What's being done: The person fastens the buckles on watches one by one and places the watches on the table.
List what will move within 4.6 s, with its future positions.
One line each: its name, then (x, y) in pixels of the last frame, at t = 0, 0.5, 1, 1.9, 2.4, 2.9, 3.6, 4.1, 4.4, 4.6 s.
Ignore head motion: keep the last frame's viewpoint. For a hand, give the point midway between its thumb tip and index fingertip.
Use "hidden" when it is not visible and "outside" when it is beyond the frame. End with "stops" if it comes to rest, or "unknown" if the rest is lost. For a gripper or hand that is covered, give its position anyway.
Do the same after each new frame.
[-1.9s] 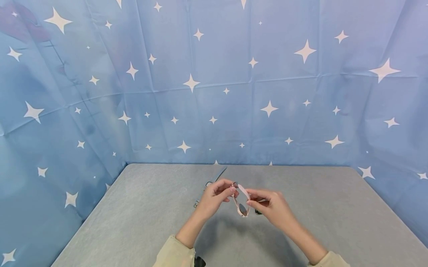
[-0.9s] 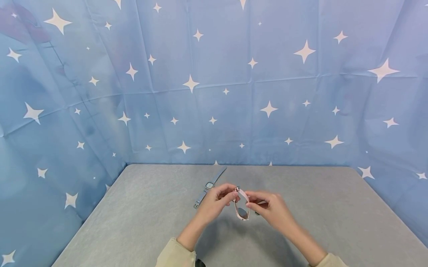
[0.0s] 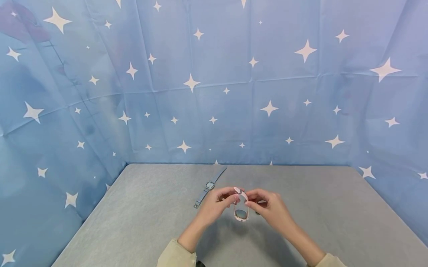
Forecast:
pink wristwatch: (241, 206) (243, 209) (240, 210) (241, 212) (239, 214) (239, 215) (239, 211) stops
left hand: (246, 195) (248, 199) (249, 200) (251, 203) (252, 203) (252, 206) stops
right hand: (249, 201) (250, 203) (250, 198) (246, 195) (249, 196) (252, 194) (253, 190) (254, 191) (253, 192) (252, 196)

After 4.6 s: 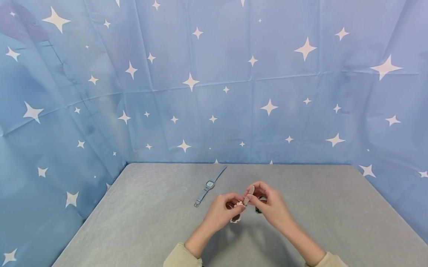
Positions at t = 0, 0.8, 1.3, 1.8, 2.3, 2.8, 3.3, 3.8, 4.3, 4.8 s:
right hand: (252, 195) (252, 194) (252, 195) (251, 196) (251, 197) (251, 199) stops

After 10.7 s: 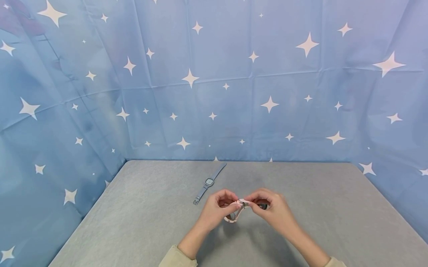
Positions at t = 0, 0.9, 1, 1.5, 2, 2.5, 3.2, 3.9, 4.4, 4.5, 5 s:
pink wristwatch: (235, 211) (239, 205) (238, 205) (236, 205) (234, 202) (232, 203) (232, 202) (241, 204) stops

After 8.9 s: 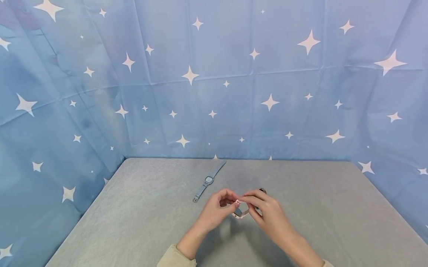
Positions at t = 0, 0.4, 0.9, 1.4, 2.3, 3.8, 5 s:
pink wristwatch: (240, 209) (240, 209) (241, 209) (241, 210) (242, 212) (239, 200) (236, 191)
left hand: (245, 202) (245, 202) (246, 203) (246, 203) (249, 205) (239, 195) (237, 192)
right hand: (249, 202) (250, 203) (251, 204) (251, 205) (252, 204) (250, 198) (247, 189)

